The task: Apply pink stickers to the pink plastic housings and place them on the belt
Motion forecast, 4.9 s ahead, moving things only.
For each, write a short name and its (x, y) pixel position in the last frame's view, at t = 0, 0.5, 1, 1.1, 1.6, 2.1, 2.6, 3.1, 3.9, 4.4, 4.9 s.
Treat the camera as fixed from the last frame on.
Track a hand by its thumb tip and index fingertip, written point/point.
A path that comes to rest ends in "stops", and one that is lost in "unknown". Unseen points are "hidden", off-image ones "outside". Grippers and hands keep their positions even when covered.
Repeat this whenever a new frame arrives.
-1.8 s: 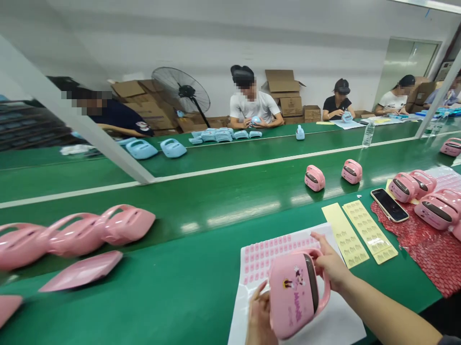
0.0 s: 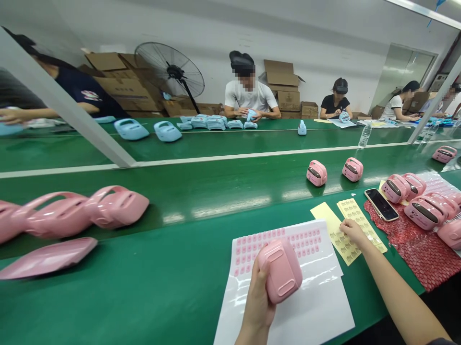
pink plastic housing with handle: (280, 270) (285, 270) (285, 270) (284, 270) (269, 281) (264, 285) (251, 275) (254, 273) (262, 272) (276, 279) (286, 287)
left hand: (266, 256)/(268, 244) (275, 258)/(269, 250) (275, 259)/(268, 252) (275, 258)/(268, 252) (251, 271)/(261, 259) (237, 286)/(245, 267) (236, 276)/(253, 250) (238, 276)/(263, 248) (246, 274)/(259, 255) (280, 301)/(255, 260) (290, 316)/(271, 268)
right hand: (340, 227)/(344, 230) (295, 257)/(300, 260) (292, 260)/(297, 264) (293, 261)/(296, 265) (290, 231)/(284, 218) (283, 239)/(278, 230) (271, 255)/(280, 242) (270, 260)/(275, 254) (273, 266)/(283, 230) (293, 244)/(291, 223) (286, 274)/(271, 250)

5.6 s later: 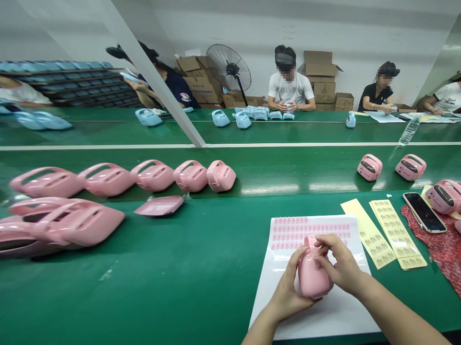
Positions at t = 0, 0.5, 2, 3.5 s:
pink plastic housing with handle: (315, 269) (314, 271) (324, 170) (346, 167)
pink plastic housing with handle: (221, 176) (221, 176) (221, 176) (310, 211)
left hand: (317, 296)/(305, 249) (318, 295)/(306, 249) (315, 253)/(312, 238) (313, 248)/(312, 237)
right hand: (321, 256)/(315, 240) (318, 263)/(313, 248) (332, 171)/(338, 159) (320, 223)/(324, 207)

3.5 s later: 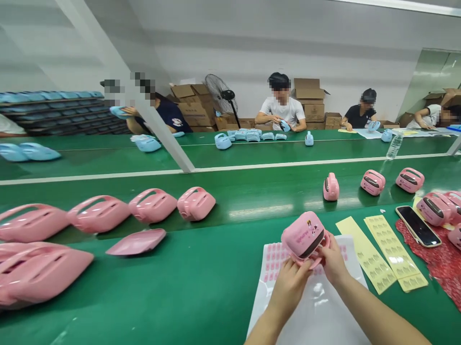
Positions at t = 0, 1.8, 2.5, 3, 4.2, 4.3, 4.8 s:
pink plastic housing with handle: (305, 238) hidden (316, 286) (299, 293) (271, 291) (272, 289) (275, 289)
right hand: (317, 248)/(320, 229) (356, 250)/(359, 256) (321, 274)/(328, 280) (325, 245)/(322, 243) (291, 279)/(300, 270) (292, 279)/(301, 272) (295, 279)/(294, 272)

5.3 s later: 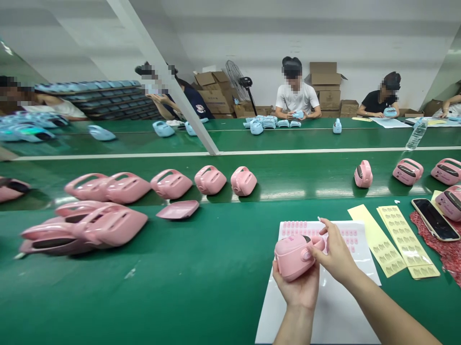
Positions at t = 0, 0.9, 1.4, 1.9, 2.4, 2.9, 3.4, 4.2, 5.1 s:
pink plastic housing with handle: (296, 256) (298, 257) (324, 275) (326, 279) (326, 278) (328, 279) (331, 279) (322, 295) (340, 174)
pink plastic housing with handle: (243, 181) (243, 181) (243, 181) (243, 181) (243, 181) (243, 181) (243, 181) (243, 181) (260, 176)
left hand: (282, 255)/(296, 236) (283, 256)/(294, 239) (317, 305)/(306, 254) (322, 309)/(316, 257) (320, 307)/(314, 258) (322, 309)/(320, 261) (322, 305)/(325, 264) (315, 343)/(308, 254) (259, 178)/(255, 178)
right hand: (310, 247)/(318, 220) (320, 260)/(315, 237) (328, 260)/(315, 238) (326, 269)/(313, 244) (326, 267)/(316, 252) (325, 264)/(325, 233) (335, 272)/(332, 243) (329, 263)/(325, 242) (345, 177)/(351, 166)

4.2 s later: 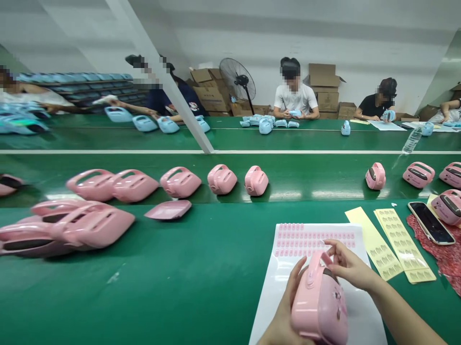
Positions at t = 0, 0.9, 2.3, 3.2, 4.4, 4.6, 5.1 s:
pink plastic housing with handle: (320, 302) (337, 172) (364, 176) stops
pink plastic housing with handle: (256, 181) (257, 177) (315, 272) (322, 267) (318, 259) (315, 259) (294, 277)
left hand: outside/(305, 257) (256, 179)/(252, 179) (293, 269)/(297, 256) (301, 258)/(300, 245) (309, 252)/(299, 243) (313, 253)/(299, 241) (285, 280)/(288, 259)
right hand: (326, 266)/(322, 245) (343, 179)/(349, 168) (388, 237)/(388, 242) (374, 239)/(374, 248) (328, 257)/(329, 263) (325, 256)/(326, 264) (308, 225)/(302, 214)

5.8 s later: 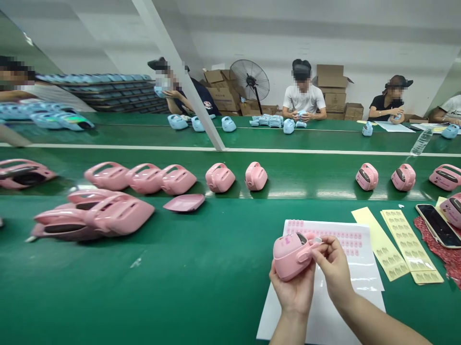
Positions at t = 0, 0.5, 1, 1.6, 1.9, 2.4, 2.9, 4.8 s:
pink plastic housing with handle: (294, 255) (303, 251) (304, 254) (305, 254) (315, 261) (325, 274) (326, 275) (343, 169)
left hand: (280, 259)/(290, 237) (293, 253)/(304, 236) (295, 254)/(306, 238) (292, 256)/(304, 235) (317, 282)/(306, 244) (320, 298)/(317, 253) (320, 297)/(316, 253) unknown
right hand: (313, 248)/(320, 239) (321, 248)/(326, 245) (326, 253)/(326, 238) (331, 250)/(337, 222) (345, 239)/(340, 219) (333, 264)/(315, 237) (333, 266)/(313, 238) (341, 186)/(351, 166)

